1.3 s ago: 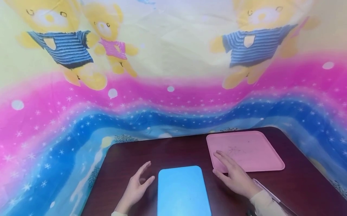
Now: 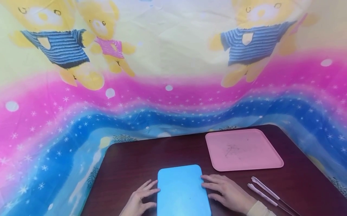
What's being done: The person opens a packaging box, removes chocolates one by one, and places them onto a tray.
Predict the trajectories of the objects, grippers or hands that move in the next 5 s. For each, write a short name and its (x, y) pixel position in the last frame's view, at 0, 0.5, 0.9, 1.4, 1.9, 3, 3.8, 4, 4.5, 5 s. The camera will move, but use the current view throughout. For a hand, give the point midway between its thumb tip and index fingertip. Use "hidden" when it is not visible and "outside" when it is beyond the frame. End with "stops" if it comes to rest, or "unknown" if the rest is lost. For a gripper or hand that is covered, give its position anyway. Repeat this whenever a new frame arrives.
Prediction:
blue tin lid: (182, 191) (182, 192) (182, 191) (182, 192) (182, 191) (181, 189) (181, 185) (181, 182) (180, 177) (178, 166)
right hand: (206, 192) (206, 192) (207, 191) (206, 191) (207, 193) (206, 189) (206, 178) (205, 173) (204, 167) (204, 163)

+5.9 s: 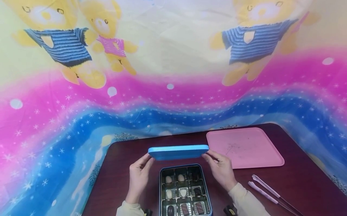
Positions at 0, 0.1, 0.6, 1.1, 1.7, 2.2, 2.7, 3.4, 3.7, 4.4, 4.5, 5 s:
blue tin lid: (178, 152) (178, 150) (177, 145) (176, 141) (176, 139) (176, 140) (178, 142) (179, 147) (179, 149) (181, 151) stops
left hand: (155, 155) (154, 154) (154, 150) (154, 147) (157, 144) (158, 144) (161, 147) (162, 151) (163, 152) (164, 155) stops
right hand: (205, 154) (204, 152) (204, 147) (203, 144) (200, 140) (198, 140) (199, 143) (199, 146) (199, 148) (200, 153) stops

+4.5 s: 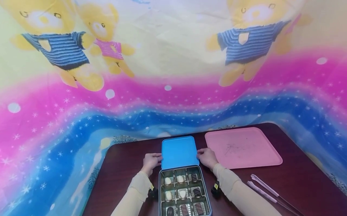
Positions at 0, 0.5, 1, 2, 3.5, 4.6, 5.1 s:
left hand: (163, 157) (163, 157) (163, 158) (160, 143) (153, 170) (162, 178) (161, 180)
right hand: (199, 154) (199, 155) (199, 154) (197, 141) (236, 158) (249, 174) (252, 180)

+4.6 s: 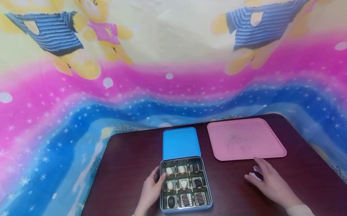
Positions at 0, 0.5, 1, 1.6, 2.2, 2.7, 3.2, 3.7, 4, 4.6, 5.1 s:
pink-tipped tongs: (256, 174) (256, 174) (256, 174) (266, 182) (270, 184) (269, 179) (257, 167) (244, 161) (237, 157) (218, 155) (199, 157)
left hand: (163, 170) (162, 172) (161, 175) stops
right hand: (252, 167) (255, 173) (260, 177) (266, 182) (273, 185) (273, 181) (259, 168) (245, 161) (240, 159) (221, 156) (203, 158)

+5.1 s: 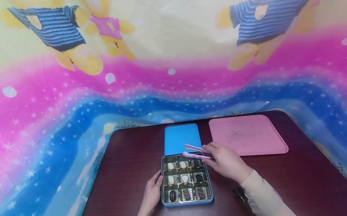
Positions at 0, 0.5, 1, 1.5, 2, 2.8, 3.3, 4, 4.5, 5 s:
pink-tipped tongs: (200, 153) (193, 156) (189, 161) (187, 162) (184, 162) (181, 164) (181, 164) (181, 164) (182, 164) (184, 159)
right hand: (204, 154) (198, 158) (197, 163) (196, 166) (193, 166) (186, 167) (187, 165) (186, 167) (187, 167) (191, 161)

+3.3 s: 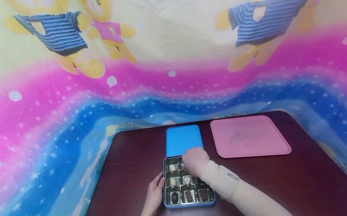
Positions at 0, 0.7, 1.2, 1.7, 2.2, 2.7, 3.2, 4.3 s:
pink-tipped tongs: (183, 166) (182, 165) (183, 165) (186, 160) (191, 152) (207, 137) (228, 136) (231, 143)
white chocolate: hidden hidden (182, 168) (183, 163) (186, 154) (201, 139) (222, 137) (227, 144)
right hand: (188, 167) (188, 169) (188, 168) (192, 162) (201, 153) (219, 139) (238, 139) (235, 143)

